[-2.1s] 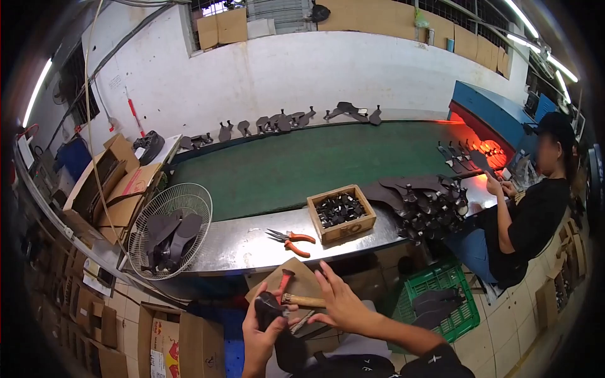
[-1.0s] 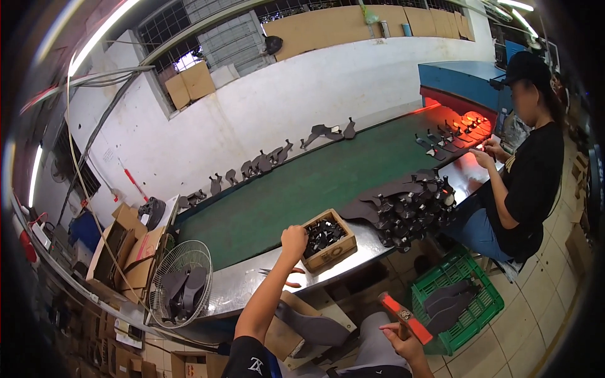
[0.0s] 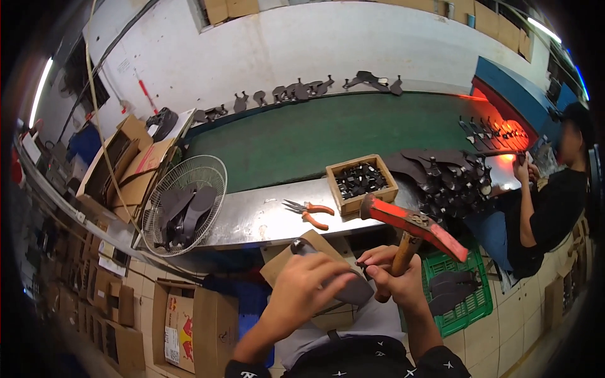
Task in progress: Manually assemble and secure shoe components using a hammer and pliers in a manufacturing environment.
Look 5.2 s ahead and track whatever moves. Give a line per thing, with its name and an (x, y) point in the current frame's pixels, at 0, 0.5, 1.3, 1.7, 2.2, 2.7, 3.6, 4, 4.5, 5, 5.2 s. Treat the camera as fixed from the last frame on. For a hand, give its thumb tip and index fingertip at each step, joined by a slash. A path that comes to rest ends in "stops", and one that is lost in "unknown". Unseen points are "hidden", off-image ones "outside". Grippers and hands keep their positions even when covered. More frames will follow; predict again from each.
red-headed hammer with wooden handle: (408, 244) (324, 220) (308, 246) (321, 235) (325, 261) (392, 271) (311, 268) (316, 278) stops
dark high-heel shoe sole: (340, 282) (337, 279) (336, 292) (335, 294) (337, 297) (337, 295) (342, 347) (343, 361) outside outside outside
small black heel tip: (363, 266) (307, 244) (306, 251) (305, 254) (307, 256) (309, 256) (323, 308) (326, 322) (352, 348) (360, 365) (361, 374)
left hand: (350, 281)/(342, 271) (307, 249)/(301, 240) (309, 261)/(307, 249) (309, 259)/(307, 249) (310, 264)/(307, 253) (321, 270)/(282, 236) (331, 320)/(341, 317) (332, 336)/(349, 334) (348, 360)/(365, 359) outside/(369, 377) outside
right hand: (367, 271)/(367, 264) (317, 248)/(316, 242) (319, 255)/(311, 246) (327, 260)/(325, 246) (338, 280)/(333, 262) (364, 289)/(358, 263) (333, 278)/(320, 254) (329, 327)/(318, 318) (360, 350)/(340, 338) (364, 366)/(350, 355) (361, 377)/(350, 364)

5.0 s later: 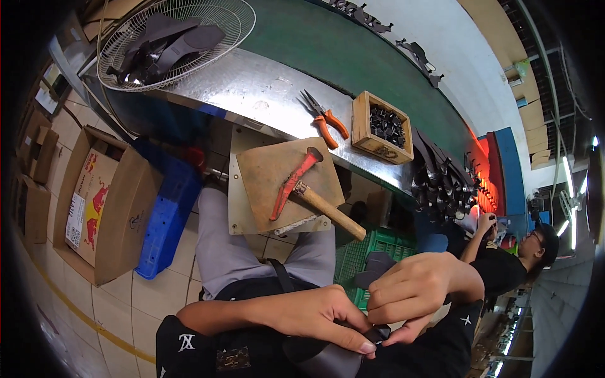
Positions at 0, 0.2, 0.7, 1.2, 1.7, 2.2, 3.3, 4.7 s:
red-headed hammer with wooden handle: (314, 198) (314, 198) (314, 198) (314, 198) (312, 203) (310, 256) (424, 251) (333, 135)
dark high-heel shoe sole: (333, 359) (330, 363) (215, 86) (191, 43) stops
dark high-heel shoe sole: hidden hidden hidden (485, 175) (295, 210) (268, 209) (342, 243) (286, 215)
small black heel tip: hidden hidden hidden hidden hidden hidden (400, 136) (299, 152)
left hand: (368, 350)/(376, 348) (362, 362)/(361, 359) (144, 30)/(152, 38) (222, 78)/(207, 49) (320, 194)/(311, 143) (284, 150)/(279, 124) (401, 140)/(401, 134) (298, 159)/(293, 144)
right hand: (384, 336)/(373, 320) (379, 348)/(373, 332) (402, 198)/(406, 186) (474, 163)/(480, 165) (319, 211)/(372, 161) (330, 269)/(328, 275) (415, 251)/(413, 238) (320, 167)/(317, 159)

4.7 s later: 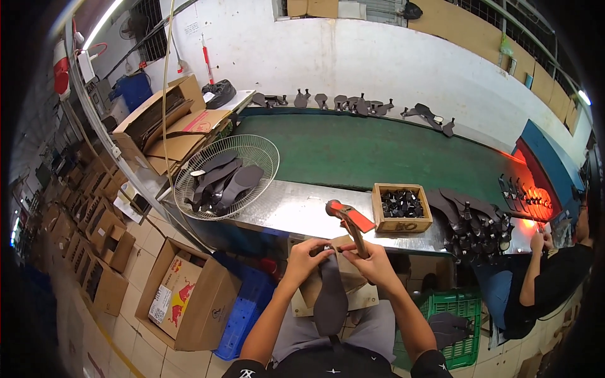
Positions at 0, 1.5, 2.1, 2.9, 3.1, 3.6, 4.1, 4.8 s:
red-headed hammer with wooden handle: (354, 230) (347, 270) (346, 280) (340, 274) (346, 284) stops
orange-handled pliers: (347, 219) (347, 219) (347, 219) (347, 219) (347, 219) (346, 217) (341, 212) (406, 267)
dark high-heel shoe sole: (331, 295) (334, 307) (335, 308) (341, 349) (341, 355) (338, 351) (336, 340) (340, 346)
small black heel tip: (331, 249) (325, 259) (332, 278) (344, 313) (349, 322) (342, 317) (336, 300) (340, 306)
left hand: (332, 253)/(328, 243) (327, 265)/(329, 254) (329, 271)/(313, 236) (347, 326)/(351, 325) (349, 335)/(355, 335) (345, 324)/(351, 326) (339, 311)/(346, 317) (343, 319)/(349, 323)
right hand: (345, 256)/(344, 250) (354, 289)/(352, 266) (354, 292)/(354, 276) (360, 286)/(354, 262) (352, 300)/(344, 284) (348, 224)/(358, 216) (341, 224)/(352, 219) (394, 293)/(385, 286)

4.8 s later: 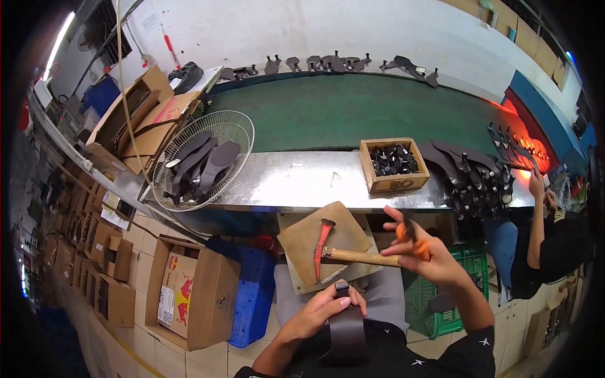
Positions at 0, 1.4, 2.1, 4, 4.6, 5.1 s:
orange-handled pliers: (409, 235) (401, 288) (399, 295) (345, 182) (335, 181) (335, 181)
dark high-heel shoe sole: (347, 331) (366, 337) (362, 340) (272, 194) (228, 158) (228, 158)
dark high-heel shoe sole: hidden hidden hidden hidden (483, 163) (319, 212)
small black heel tip: (341, 285) (364, 293) (361, 296) hidden hidden hidden
left hand: (346, 299)/(354, 303) (369, 306)/(378, 309) (366, 307)/(373, 310) (232, 189)/(234, 194) (238, 172)/(219, 153) (369, 227)/(351, 199)
right hand: (399, 264)/(389, 258) (423, 304)/(414, 285) (404, 321)/(417, 300) (348, 197)/(354, 193) (493, 160)/(498, 164) (393, 296)/(374, 248)

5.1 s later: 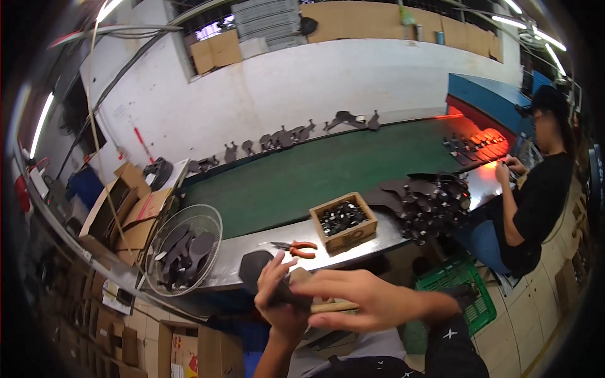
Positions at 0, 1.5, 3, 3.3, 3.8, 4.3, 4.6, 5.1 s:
red-headed hammer with wooden handle: (326, 307) (416, 294) (448, 284) (435, 285) (398, 256) (356, 276) (316, 257) (293, 270)
dark high-heel shoe sole: (268, 279) (300, 325) (300, 325) (300, 325) (300, 325) (300, 325) (294, 321) (315, 328)
small black heel tip: hidden hidden hidden (329, 213) (339, 263) (319, 308) (299, 287) (291, 289)
left hand: (305, 282)/(278, 266) (323, 221)/(321, 216) (330, 222)/(326, 218) (331, 215)/(328, 212) (332, 264)/(336, 267) (313, 313)/(308, 303) (281, 281)/(270, 274) (295, 293)/(289, 285)
right hand: (315, 327)/(298, 296) (393, 313)/(393, 291) (420, 290)/(411, 289) (410, 293)/(401, 291) (371, 275)/(366, 266) (326, 308)/(324, 303) (304, 288)/(302, 285) (294, 288)/(292, 282)

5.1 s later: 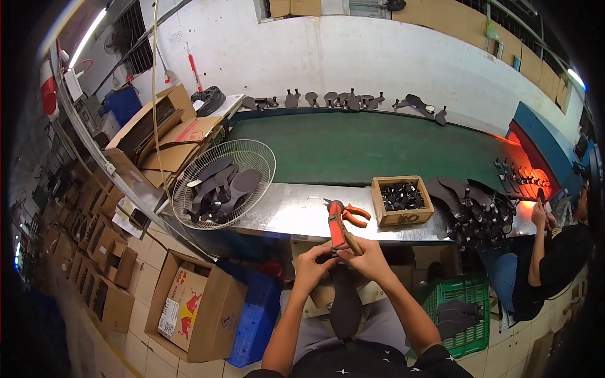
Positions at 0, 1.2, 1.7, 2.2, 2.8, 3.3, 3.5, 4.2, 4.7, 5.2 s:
red-headed hammer with wooden handle: (344, 234) (359, 264) (367, 268) (400, 245) (357, 278) stops
dark high-heel shoe sole: (344, 301) (347, 304) (351, 305) (350, 299) (353, 359) (342, 368) (345, 370) (365, 377) (243, 186) (243, 186)
dark high-heel shoe sole: hidden hidden hidden hidden hidden hidden hidden hidden (499, 200) (504, 156)
small black heel tip: (335, 253) (336, 258) (341, 265) (346, 272) (370, 327) (391, 361) (389, 355) (395, 362) hidden hidden
left hand: (336, 259)/(332, 249) (338, 263)/(338, 254) (345, 270)/(320, 236) (347, 275)/(344, 265) (369, 337)/(367, 340) (373, 377)/(384, 375) (378, 372)/(382, 369) (381, 375)/(389, 372) (175, 196)/(163, 192) (314, 219)/(302, 190)
right hand: (340, 253)/(339, 246) (363, 285)/(363, 271) (367, 287)/(368, 276) (392, 275)/(391, 256) (378, 334)/(363, 320) (390, 362)/(389, 350) (391, 357)/(382, 347) (403, 364)/(394, 353) (509, 190)/(523, 190) (508, 157)/(509, 147)

